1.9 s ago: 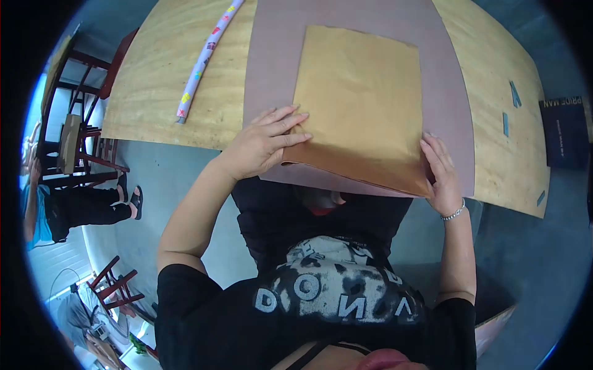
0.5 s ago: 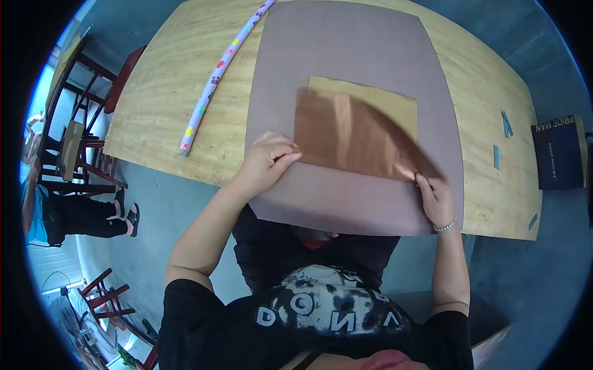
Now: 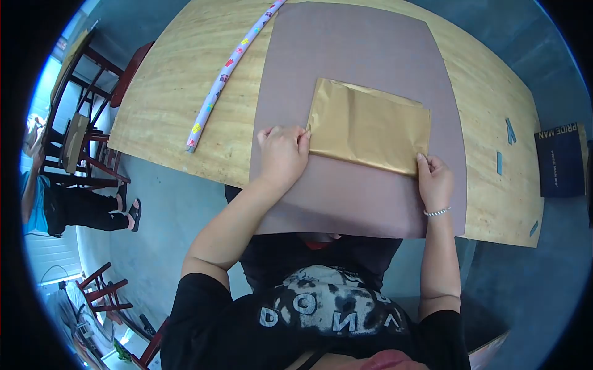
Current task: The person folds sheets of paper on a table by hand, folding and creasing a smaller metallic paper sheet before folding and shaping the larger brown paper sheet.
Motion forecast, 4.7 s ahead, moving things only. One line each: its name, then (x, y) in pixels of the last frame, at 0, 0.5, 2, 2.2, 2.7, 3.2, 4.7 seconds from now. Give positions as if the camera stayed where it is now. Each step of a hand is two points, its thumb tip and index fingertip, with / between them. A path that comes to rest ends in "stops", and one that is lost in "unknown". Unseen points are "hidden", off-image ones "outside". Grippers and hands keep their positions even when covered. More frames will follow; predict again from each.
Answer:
left hand: (307, 135)/(302, 139) (305, 135)/(300, 136) (320, 143)/(314, 124) (358, 181)/(365, 147) (359, 185)/(365, 149) unknown
right hand: (421, 156)/(422, 163) (421, 156)/(422, 163) (419, 154)/(423, 163) (419, 156)/(422, 164) (404, 157)/(417, 149) (387, 198)/(419, 174) (335, 119)/(350, 94)

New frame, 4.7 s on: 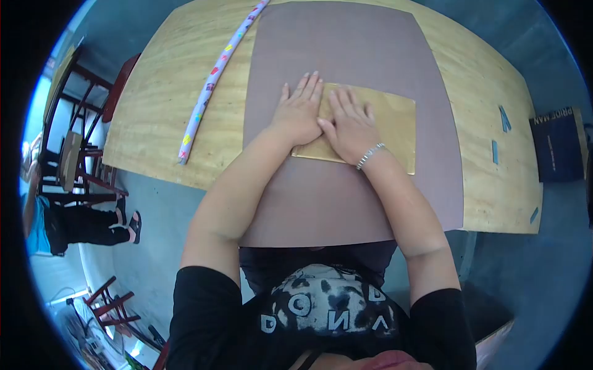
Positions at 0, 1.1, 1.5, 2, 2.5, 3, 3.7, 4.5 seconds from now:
small gold metallic paper: (359, 126) (360, 127) (360, 131) (356, 150) (353, 162) (349, 162) (284, 130) (168, 108)
left hand: (335, 118)/(317, 80) (340, 118)/(321, 79) (339, 104)/(323, 85) (318, 123)/(302, 124) (303, 152)/(295, 159) (299, 151)/(290, 158) (245, 115)/(247, 122) (144, 128)/(148, 133)
right hand: (324, 121)/(337, 93) (404, 155)/(414, 157) (410, 157)/(415, 161) (424, 160)/(430, 153) (403, 177)/(414, 163) (395, 170)/(418, 144) (404, 168)/(420, 144) (401, 169)/(415, 148)

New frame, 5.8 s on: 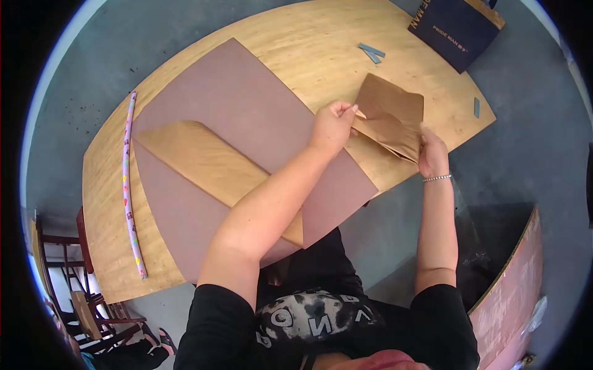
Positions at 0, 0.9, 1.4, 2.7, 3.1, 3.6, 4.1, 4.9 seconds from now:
small gold metallic paper: (389, 116) (422, 111) stops
large brown paper sheet with gold back: (243, 139) (234, 147) (224, 151) (220, 156) (212, 156) stops
lilac patterned wrapping paper roll: (126, 180) (126, 180) (126, 180) (209, 97) (202, 100) (212, 93) stops
left hand: (356, 105)/(358, 113) (255, 181)/(239, 188) (217, 223)/(209, 212) (188, 108)/(197, 115) (239, 120)/(213, 117) (138, 281)/(134, 270) (126, 324)/(123, 316) (124, 315)/(126, 310)
right hand: (422, 124)/(412, 125) (341, 135)/(344, 115) (203, 154)/(199, 131) (213, 156)/(215, 133) (212, 152)/(207, 128) (207, 151)/(206, 130) (207, 151)/(206, 130) unknown

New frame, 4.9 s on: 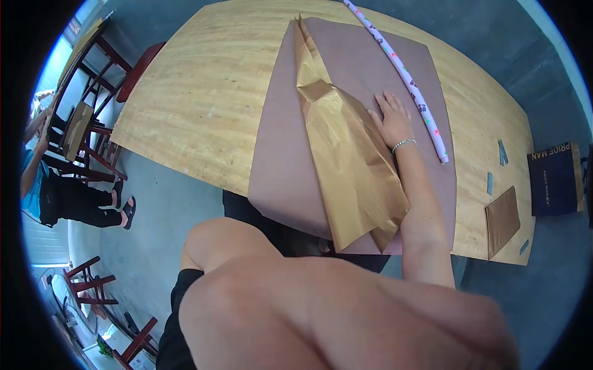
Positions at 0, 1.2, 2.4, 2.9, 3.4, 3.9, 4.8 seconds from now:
large brown paper sheet with gold back: (357, 120) (356, 124) (365, 124) (351, 117) (355, 116) (355, 123) (354, 135)
lilac patterned wrapping paper roll: (407, 77) (407, 77) (407, 77) (390, 56) (364, 56) (333, 64) (368, 94)
left hand: (363, 243)/(381, 237) (261, 132)/(264, 131) (325, 53)/(322, 49) (285, 69)/(288, 63) (280, 78)/(281, 67) (276, 72)/(272, 67) (247, 132)/(250, 122)

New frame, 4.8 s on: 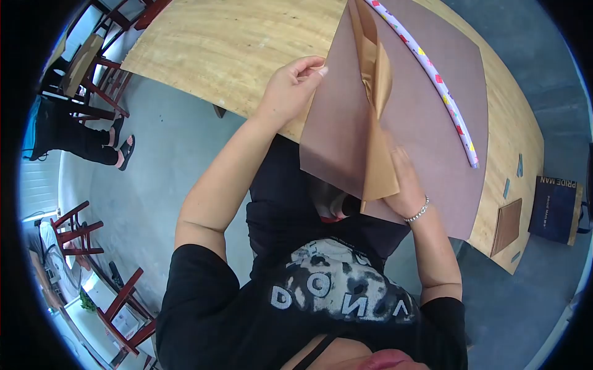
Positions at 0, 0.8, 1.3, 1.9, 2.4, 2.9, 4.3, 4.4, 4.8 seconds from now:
large brown paper sheet with gold back: (408, 106) (398, 123) (394, 126) (373, 129) (371, 129) (387, 127) (386, 122) (389, 122) (398, 123)
left hand: (326, 71)/(324, 61) (346, 129)/(338, 126) (308, 172)/(302, 162) (299, 169)/(305, 160) (283, 172)/(310, 154) (281, 144)/(311, 153) (301, 155)/(310, 160) (295, 142)/(303, 152) (345, 129)/(347, 125)
right hand: (373, 176)/(379, 134) (339, 193)/(347, 156) (347, 161)/(362, 127) (294, 186)/(290, 151) (352, 171)/(379, 131) (329, 192)/(334, 147) (323, 189)/(319, 161) (335, 175)/(334, 162) (342, 166)/(341, 161)

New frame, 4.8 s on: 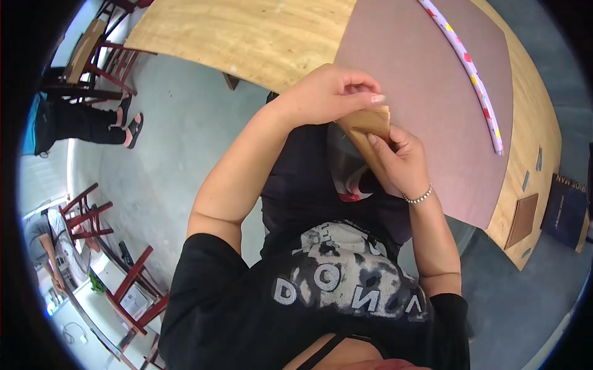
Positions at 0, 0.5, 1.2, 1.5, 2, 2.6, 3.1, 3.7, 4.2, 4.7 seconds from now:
large brown paper sheet with gold back: (431, 97) (447, 88) (444, 118) (467, 136) (467, 135) (469, 132) (470, 130) (469, 127) (471, 122) (468, 121)
left hand: (374, 99)/(375, 94) (366, 81)/(365, 75) (361, 79)/(366, 77) (358, 76)/(361, 74) (358, 76)/(362, 75) (360, 77)/(362, 76) stops
right hand: (367, 140)/(366, 134) (383, 153)/(383, 138) (482, 235)/(485, 236) (484, 228)/(489, 231) (483, 226)/(482, 230) (486, 223)/(485, 226) (491, 223)/(490, 225) (495, 212)/(493, 216) stops

